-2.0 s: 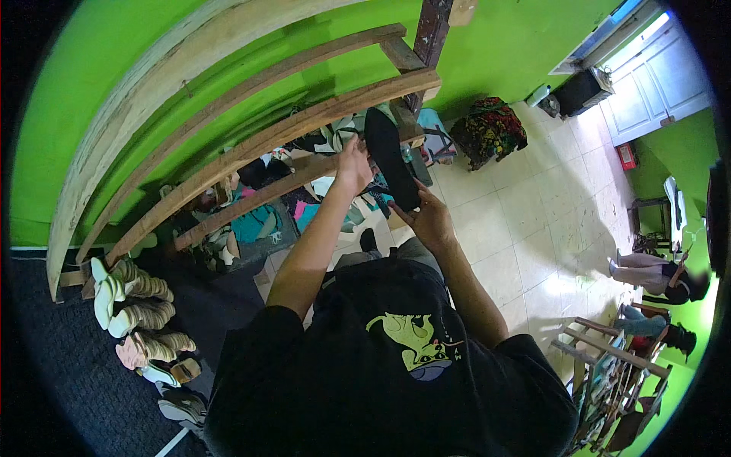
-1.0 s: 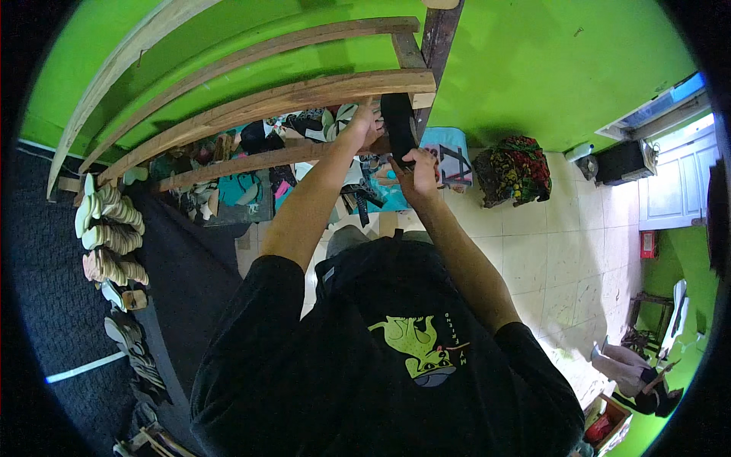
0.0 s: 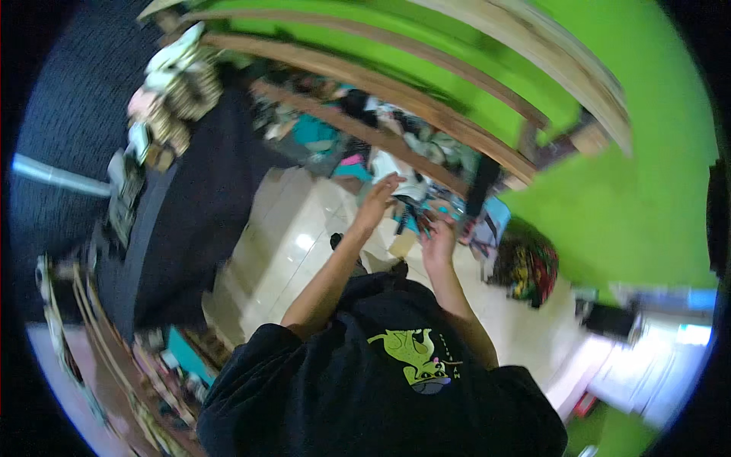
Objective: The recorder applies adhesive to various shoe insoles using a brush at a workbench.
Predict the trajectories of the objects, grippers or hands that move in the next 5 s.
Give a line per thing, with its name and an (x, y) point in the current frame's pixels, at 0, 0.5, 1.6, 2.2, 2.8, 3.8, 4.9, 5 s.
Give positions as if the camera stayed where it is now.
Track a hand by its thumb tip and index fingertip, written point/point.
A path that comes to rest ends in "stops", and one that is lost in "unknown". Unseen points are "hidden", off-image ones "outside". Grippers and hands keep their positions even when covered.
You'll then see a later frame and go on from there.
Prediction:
black insole: hidden (108, 246) (108, 246) (110, 242) (125, 241) (162, 223) hidden hidden
left hand: (393, 183)/(402, 180) (245, 257)/(245, 248) (150, 246)/(144, 242) (117, 252)/(111, 252) (116, 250)/(109, 250) (157, 240)/(146, 234) (173, 178)/(151, 161) (176, 174)/(153, 159)
right hand: (432, 222)/(438, 214) (289, 202)/(296, 195) (160, 223)/(153, 216) (125, 243)/(122, 236) (132, 234)/(129, 230) (165, 213)/(158, 204) (177, 166)/(177, 154) (169, 162)/(166, 154)

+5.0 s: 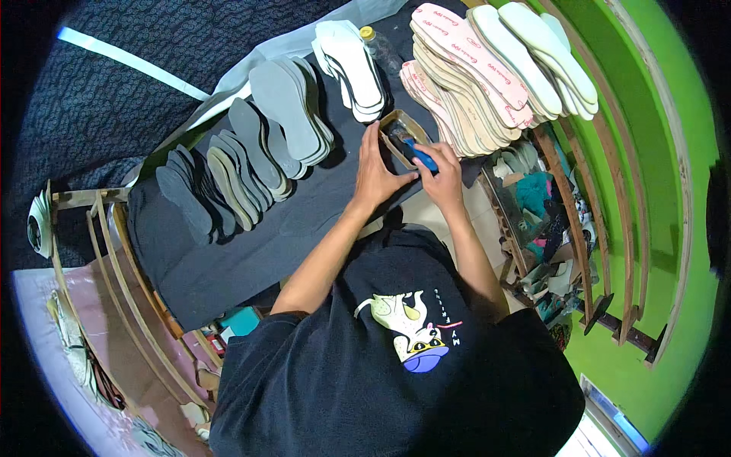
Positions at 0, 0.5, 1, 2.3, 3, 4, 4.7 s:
black insole: hidden hidden hidden hidden (331, 209) (325, 222) (323, 221)
blue-handled brush: (420, 155) (413, 126) (413, 128) (415, 130) (335, 196) (297, 261) (320, 220)
left hand: (413, 175)/(374, 121) (418, 175)/(373, 123) (417, 177)/(373, 124) (417, 177)/(369, 127) (319, 234)/(294, 210) (315, 244)/(299, 222) (311, 248)/(295, 222)
right hand: (420, 157)/(423, 143) (411, 132)/(410, 123) (408, 135)/(408, 126) (412, 134)/(414, 125) (349, 183)/(353, 172) (319, 241)/(312, 235) (334, 205)/(342, 200)

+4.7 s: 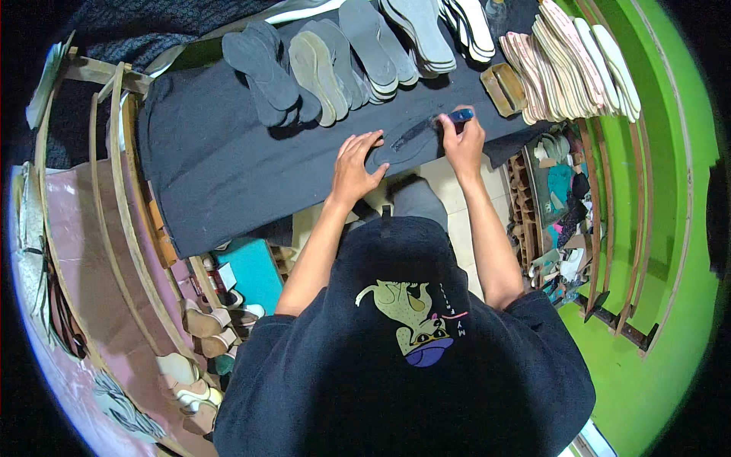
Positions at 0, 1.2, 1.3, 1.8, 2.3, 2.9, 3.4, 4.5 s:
blue-handled brush: (452, 118) (393, 182) (432, 151) (444, 136) (467, 115) (476, 104) (462, 124) (469, 140)
right hand: (437, 121)/(447, 119) (399, 178)/(399, 170) (418, 154)/(425, 151) (430, 140)/(436, 140) (452, 117)/(461, 121) (465, 106)/(472, 109) (444, 128)/(452, 130) (458, 136)/(466, 139)

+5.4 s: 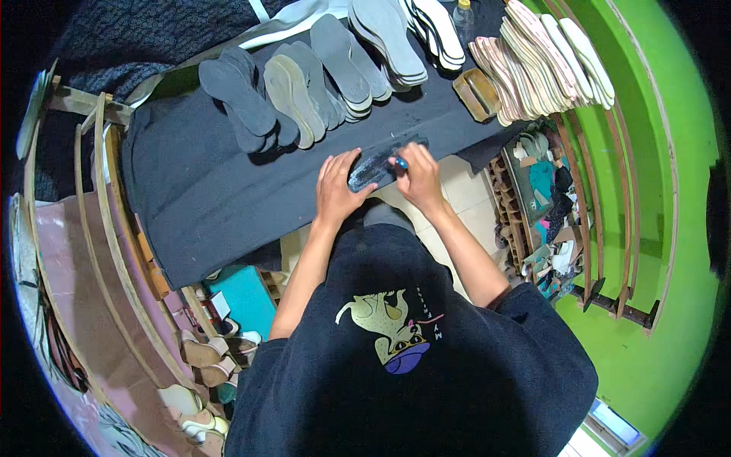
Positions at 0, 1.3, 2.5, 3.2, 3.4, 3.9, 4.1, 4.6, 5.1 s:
blue-handled brush: (399, 163) (434, 117) (439, 126) (417, 135) (350, 190) (350, 173) (391, 137) (351, 170) (343, 189)
left hand: (375, 186)/(358, 149) (376, 187)/(359, 152) (378, 184)/(362, 150) (357, 192)/(351, 179) (354, 192)/(346, 186) (354, 192)/(343, 190) (359, 192)/(347, 191) (346, 193)/(344, 191) (340, 196)/(339, 194)
right hand: (403, 152)/(412, 148) (415, 122)/(427, 120) (430, 130)/(440, 129) (410, 142)/(414, 135) (360, 181)/(358, 173) (353, 172)/(353, 166) (380, 146)/(384, 139) (360, 169)/(358, 160) (354, 179)/(353, 173)

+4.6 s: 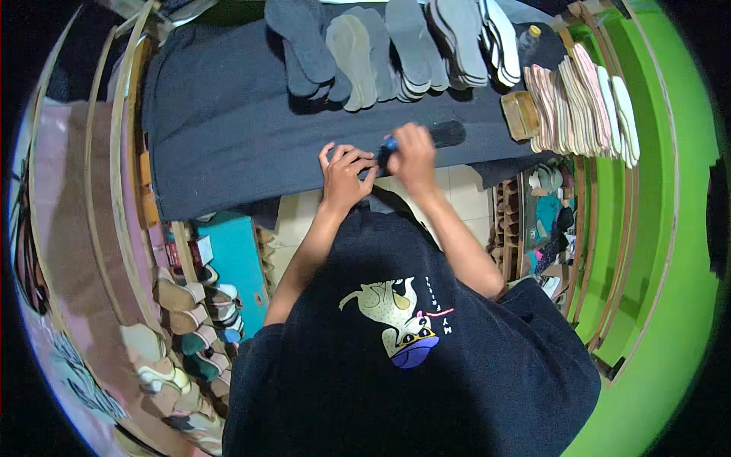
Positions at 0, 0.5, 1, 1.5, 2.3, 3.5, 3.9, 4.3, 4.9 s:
blue-handled brush: (388, 146) (376, 162) (373, 176) (398, 151) (405, 157) (407, 168) (396, 166) (398, 155) (435, 130)
right hand: (397, 147)/(398, 139) (389, 155)/(390, 149) (380, 173)/(383, 167) (396, 156)/(401, 149) (399, 159)/(406, 156) (400, 168)/(408, 168) (390, 164)/(399, 166) (384, 159)/(393, 159) (425, 130)/(436, 129)

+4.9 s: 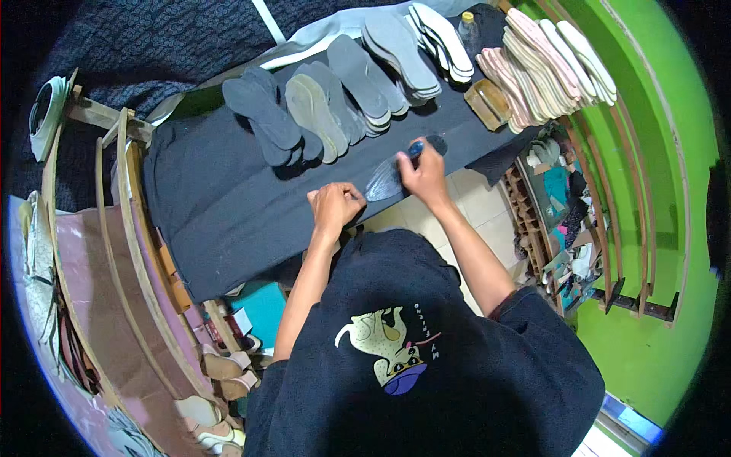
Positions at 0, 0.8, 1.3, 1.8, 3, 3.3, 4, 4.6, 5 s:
black insole: (397, 174) (409, 166) (407, 167) (397, 169) (411, 164) (402, 171) (419, 162) (419, 162) (405, 167)
blue-handled brush: (411, 152) (453, 148) (462, 128) (447, 143) (376, 193) (427, 154) (506, 114) (501, 123) (501, 118)
left hand: (361, 201)/(355, 201) (363, 201)/(355, 201) (356, 203)/(347, 204) (351, 206)/(345, 207) (365, 199)/(347, 204) (360, 202)/(344, 206) (437, 149)/(433, 126) (478, 149)/(461, 119) (381, 194)/(358, 180)
right hand: (402, 156)/(411, 152) (443, 146)/(452, 146) (452, 128)/(460, 129) (438, 148)/(444, 146) (372, 192)/(382, 187) (416, 155)/(425, 154) (500, 113)/(506, 108) (490, 125)/(496, 113) (434, 163)/(425, 138)

